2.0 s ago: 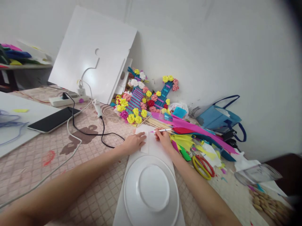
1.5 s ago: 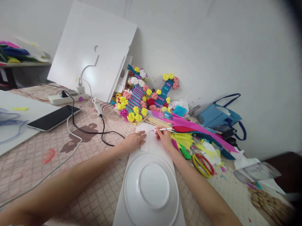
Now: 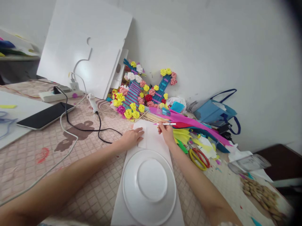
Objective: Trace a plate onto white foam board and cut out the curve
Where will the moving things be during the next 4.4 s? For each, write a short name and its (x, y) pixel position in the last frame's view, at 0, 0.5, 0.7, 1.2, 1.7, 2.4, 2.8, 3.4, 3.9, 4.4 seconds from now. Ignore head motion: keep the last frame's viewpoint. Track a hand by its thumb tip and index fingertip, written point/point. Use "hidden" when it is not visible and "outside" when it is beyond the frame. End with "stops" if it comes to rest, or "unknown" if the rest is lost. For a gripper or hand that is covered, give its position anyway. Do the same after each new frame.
white marker with pink tip: (165, 124) (158, 126) (157, 126) (156, 126) (156, 125) (155, 129) (157, 136) (158, 143) (168, 137) (172, 138)
right hand: (159, 123)/(159, 125) (153, 126)/(153, 128) (151, 126)/(151, 127) (150, 125)/(151, 127) (150, 126)/(150, 127) (150, 130)/(150, 132) (151, 137)/(151, 139) (151, 144)/(151, 147) (163, 137)/(162, 139) (167, 137)/(166, 140)

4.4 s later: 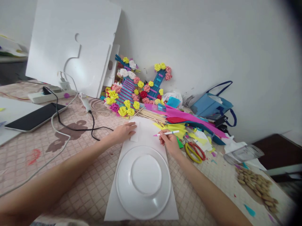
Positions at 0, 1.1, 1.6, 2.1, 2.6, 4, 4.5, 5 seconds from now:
white marker with pink tip: (166, 133) (171, 137) (155, 137) (163, 141) stops
small white foam strip: (135, 132) (148, 135) (148, 136) (155, 138) stops
left hand: (134, 132)/(137, 129) (146, 131)/(147, 129) (136, 126)/(137, 126) (138, 132)/(145, 134) (160, 158)/(157, 156) unknown
right hand: (161, 133)/(160, 135) (165, 133)/(162, 131) (150, 140)/(147, 131) (156, 143)/(153, 134) stops

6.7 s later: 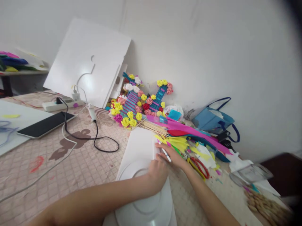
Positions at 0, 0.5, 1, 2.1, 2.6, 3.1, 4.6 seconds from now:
white marker with pink tip: (166, 154) (166, 154) (165, 137) (159, 135) (159, 138) (160, 145) (168, 163)
right hand: (160, 154)/(155, 147) (160, 155)/(156, 147) (160, 136)/(158, 138) (155, 135)/(156, 138) (155, 139)/(156, 143) (155, 147)/(157, 151) (162, 165)/(158, 155)

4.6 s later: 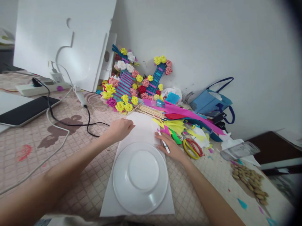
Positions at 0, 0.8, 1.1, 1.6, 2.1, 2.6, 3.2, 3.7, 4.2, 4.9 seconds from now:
white marker with pink tip: (165, 144) (180, 142) (185, 142) (192, 140) (184, 140) (161, 136) (169, 136) (164, 138) (165, 135) (166, 130)
small white foam strip: (156, 134) (168, 130) (171, 128) (177, 125) (171, 127) (145, 123) (128, 127) (132, 131) stops
left hand: (133, 126)/(131, 129) (124, 123)/(122, 128) (125, 123)/(122, 129) (123, 121)/(120, 127) (124, 124)/(121, 129) (138, 126)/(138, 131) (127, 124)/(127, 123) (129, 128)/(132, 124) (130, 128)/(134, 123) (132, 132)/(134, 126)
right hand: (159, 147)/(155, 137) (177, 139)/(172, 133) (181, 137)/(179, 132) (186, 136)/(186, 131) (180, 136)/(178, 130) (158, 134)/(153, 128) (164, 131)/(160, 130) (159, 134)/(156, 132) unknown

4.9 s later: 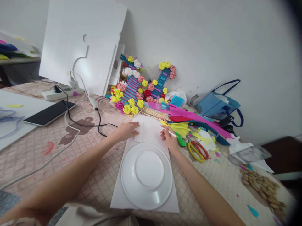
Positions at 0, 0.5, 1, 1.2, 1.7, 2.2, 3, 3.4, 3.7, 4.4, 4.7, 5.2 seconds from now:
white marker with pink tip: (171, 132) (170, 130) (155, 120) (153, 120) (152, 120) (152, 120) (152, 120) (152, 119) (151, 121) (152, 132) (152, 135) (169, 133)
right hand: (166, 128)/(162, 127) (165, 126)/(161, 124) (151, 120)/(151, 121) (149, 120)/(149, 121) (148, 120)/(148, 122) (148, 120)/(148, 122) (148, 120)/(148, 122) (147, 120)/(147, 122) (147, 121)/(147, 123) (148, 133)/(148, 136) (147, 137)/(148, 140) (164, 132)/(163, 133)

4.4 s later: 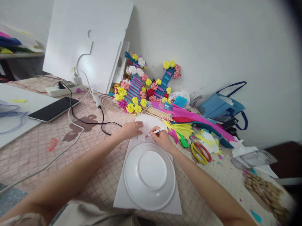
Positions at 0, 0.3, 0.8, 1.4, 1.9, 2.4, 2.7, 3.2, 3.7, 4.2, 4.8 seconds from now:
white marker with pink tip: (155, 132) (156, 135) (173, 133) (180, 140) (174, 142) (170, 142) stops
small white foam strip: (142, 132) (142, 132) (138, 130) (137, 124) (135, 127) (134, 124) (134, 122) (133, 123) (138, 123) (140, 124) (131, 121)
left hand: (141, 132)/(144, 128) (141, 132)/(144, 128) (138, 130)/(140, 125) (139, 130)/(134, 121) (136, 130)/(132, 121) (134, 124)/(132, 123) (135, 122)/(127, 125) (135, 122)/(128, 126) (138, 124)/(136, 126) (138, 125)/(136, 127) (126, 120)/(126, 121)
right hand: (151, 133)/(151, 136) (151, 137)/(151, 140) (168, 132)/(167, 133) (174, 136)/(170, 134) (170, 137)/(166, 133) (166, 139)/(163, 134) stops

